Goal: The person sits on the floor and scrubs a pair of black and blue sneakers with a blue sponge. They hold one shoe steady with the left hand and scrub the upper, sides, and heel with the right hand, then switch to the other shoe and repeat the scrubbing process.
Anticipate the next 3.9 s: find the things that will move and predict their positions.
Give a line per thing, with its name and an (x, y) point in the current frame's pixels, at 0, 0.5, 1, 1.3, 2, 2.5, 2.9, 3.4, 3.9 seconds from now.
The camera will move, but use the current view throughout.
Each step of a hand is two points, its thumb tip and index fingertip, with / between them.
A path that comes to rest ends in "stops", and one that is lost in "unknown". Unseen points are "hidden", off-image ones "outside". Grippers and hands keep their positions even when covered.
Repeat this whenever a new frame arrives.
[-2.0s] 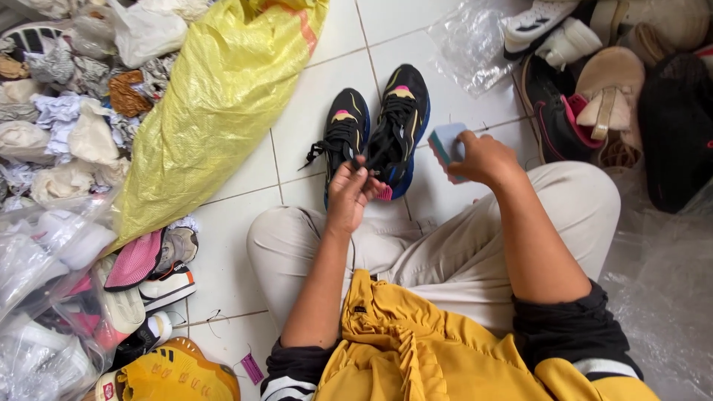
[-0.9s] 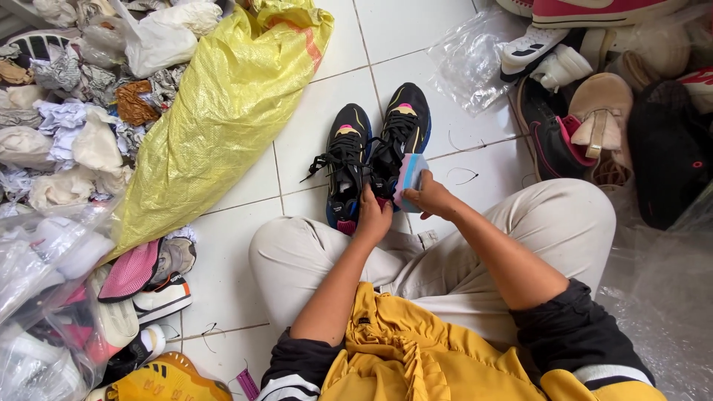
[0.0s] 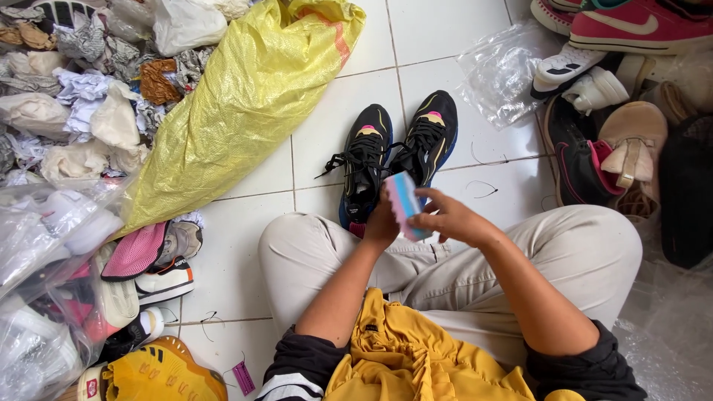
blue and pink sponge: (408, 206) (431, 185) (419, 206) (428, 190) (416, 195) (423, 187) (437, 172) (402, 221) (403, 252)
black and blue sneaker: (424, 147) (420, 147) (416, 156) (411, 164) (422, 160) (420, 158) (414, 167) (416, 162) (413, 167)
left hand: (402, 217)/(386, 187) (410, 197)/(383, 178) (402, 197)/(381, 189) (396, 195)/(381, 196) (392, 197)/(372, 184) (389, 192)/(375, 186) (392, 190)/(373, 184) (389, 185)/(377, 182) (393, 190)/(373, 174)
right hand: (413, 217)/(420, 193) (421, 198)/(447, 184) (414, 219)/(431, 200) (439, 199)/(440, 179) (408, 214)/(431, 186) (438, 193)/(432, 178) (428, 190)/(447, 164) (396, 254)/(408, 215) (425, 281)/(408, 230)

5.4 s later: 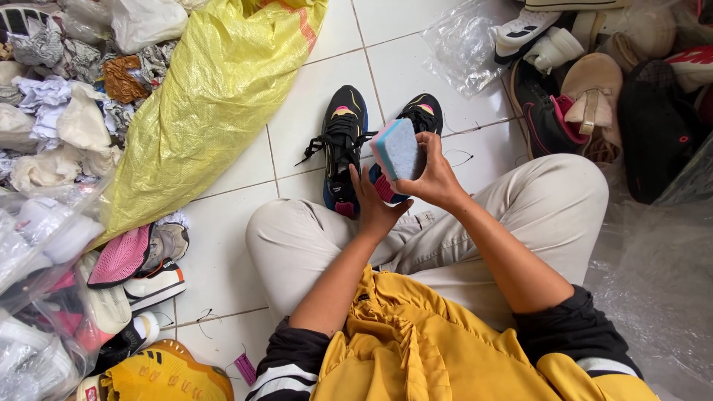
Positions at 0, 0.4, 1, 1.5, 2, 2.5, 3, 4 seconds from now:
blue and pink sponge: (397, 151) (408, 156) (424, 143) (407, 149) (478, 84) (437, 96) (419, 117) (423, 121)
left hand: (411, 203)/(367, 165) (407, 195)/(359, 159) (402, 190)/(344, 155) (403, 195)/(350, 159) (401, 200)/(364, 170) (403, 194)/(372, 169) stops
right hand: (394, 185)/(417, 140) (416, 188)/(425, 140) (424, 172)/(419, 142) (421, 165)/(404, 141) (465, 98)/(496, 78) (431, 109)/(445, 91) (417, 131)/(424, 114) (427, 146)/(434, 117)

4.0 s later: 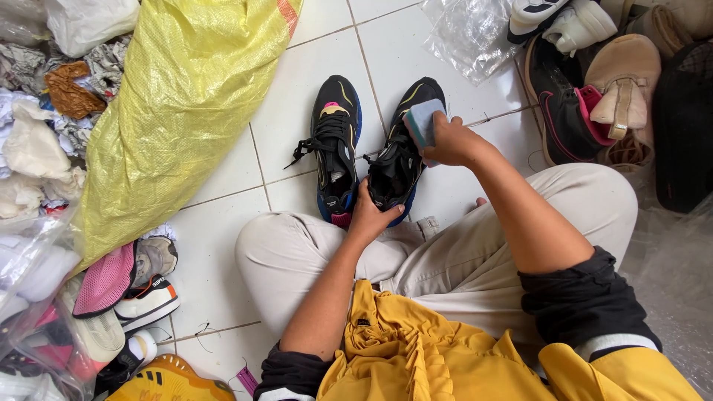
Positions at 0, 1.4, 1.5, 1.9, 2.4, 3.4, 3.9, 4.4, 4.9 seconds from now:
blue and pink sponge: (424, 126) (427, 123) (425, 130) (426, 150) (442, 136) (439, 92) (454, 71) (420, 130) (395, 210)
black and blue sneaker: (403, 150) (412, 153) (412, 153) (415, 152) (425, 147) (410, 154) (411, 149) (414, 162) (415, 152)
left hand: (402, 207)/(370, 176) (384, 173)/(366, 148) (388, 173)/(376, 141) (386, 166)/(379, 164) (417, 226)/(420, 214) (405, 209)/(382, 171) (390, 195)/(413, 193) (377, 204)/(389, 187) (378, 203)/(359, 185)
right hand: (429, 156)/(437, 120) (434, 152)/(437, 121) (433, 161)/(436, 129) (441, 181)/(435, 148) (462, 161)/(456, 128) (435, 116)/(449, 83) (453, 103)/(462, 65) (432, 162)/(425, 126) (409, 243)/(400, 207)

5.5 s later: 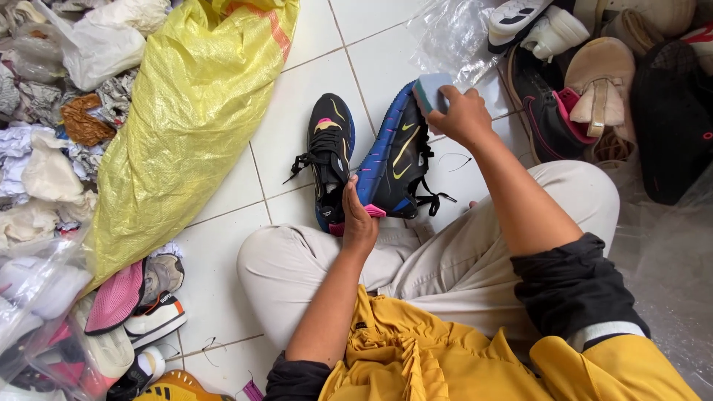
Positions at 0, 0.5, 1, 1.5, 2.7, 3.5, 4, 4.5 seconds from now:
blue and pink sponge: (433, 97) (386, 171) (383, 211) (424, 94) (433, 78) (382, 200) (456, 65) (441, 103)
black and blue sneaker: (396, 153) (399, 137) (393, 134) (395, 156) (395, 141) (396, 133) (395, 135) (391, 140)
left hand: (377, 203)/(350, 182) (377, 198)/(350, 181) (379, 202)/(346, 180) (368, 202)/(361, 178) (377, 201)/(352, 176) (378, 196)/(348, 174) (396, 201)/(367, 173) (395, 205)/(362, 183)
right hand: (430, 112)/(443, 87) (397, 201)/(395, 177) (396, 205)/(384, 190) (423, 118)/(430, 90) (433, 95)/(443, 71) (407, 225)/(393, 209) (452, 90)/(455, 64) (449, 121)/(441, 102)

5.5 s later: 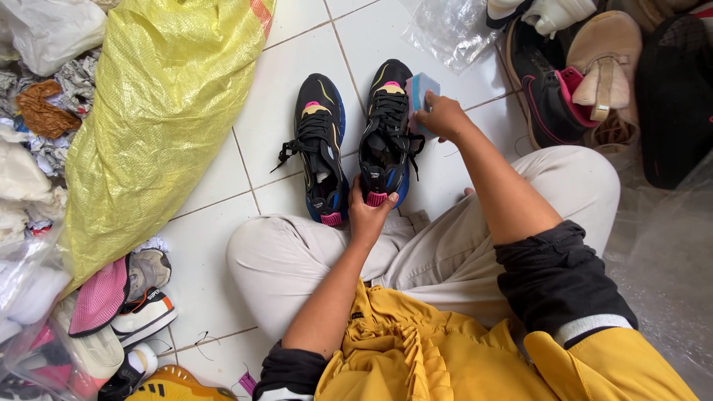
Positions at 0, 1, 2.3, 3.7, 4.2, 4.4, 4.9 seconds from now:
blue and pink sponge: (422, 101) (400, 207) (393, 157) (395, 91) (384, 110) (383, 123) (383, 165)
black and blue sneaker: (387, 134) (386, 142) (386, 137) (379, 147) (382, 133) (382, 132) (386, 125)
left hand: (395, 194)/(359, 173) (386, 194)/(356, 174) (387, 194)/(352, 169) (391, 203)/(348, 174) (394, 186)/(352, 153) stops
right hand: (419, 112)/(429, 96) (397, 214)/(409, 194) (412, 176)/(403, 145) (404, 116)/(411, 81) (395, 136)/(390, 110) (392, 147)/(389, 121) (393, 185)/(395, 165)

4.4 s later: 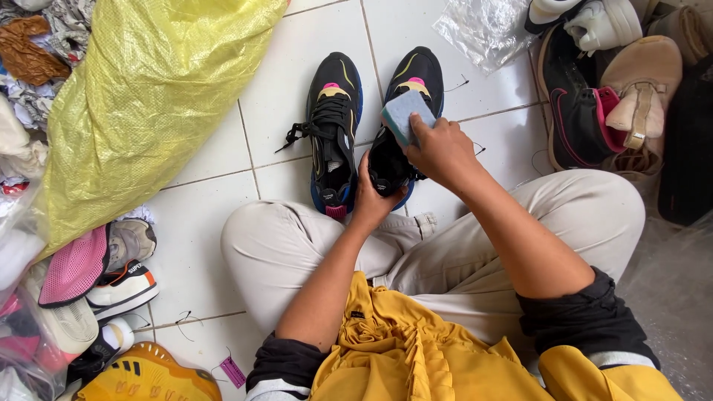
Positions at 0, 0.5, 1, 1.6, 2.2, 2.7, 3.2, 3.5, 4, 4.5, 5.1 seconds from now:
blue and pink sponge: (408, 119) (404, 166) (463, 109) (516, 58) (415, 113) (451, 97) (411, 109) (439, 100) (389, 123) (437, 95) (403, 104)
black and blue sneaker: (403, 128) (409, 121) (419, 116) (430, 130) (413, 133) (411, 134) (413, 134) (410, 133) (413, 135) (408, 136) (406, 136)
left hand: (407, 189)/(368, 147) (405, 192)/(364, 150) (422, 152)/(421, 154) (424, 92)/(421, 104) (391, 150)/(388, 141) (391, 154)/(390, 141) (393, 153)/(392, 142) (390, 153)/(390, 141) (390, 154)/(389, 144) (389, 155)/(389, 144) (344, 134)/(326, 123)
right hand: (414, 146)/(414, 119) (414, 188)/(416, 166) (476, 137)/(478, 129) (515, 85)/(522, 75) (430, 140)/(415, 105) (463, 130)/(467, 86) (426, 140)/(419, 93) (449, 134)/(453, 86) (409, 133)/(395, 106) (444, 125)/(447, 89) (417, 133)/(418, 90)

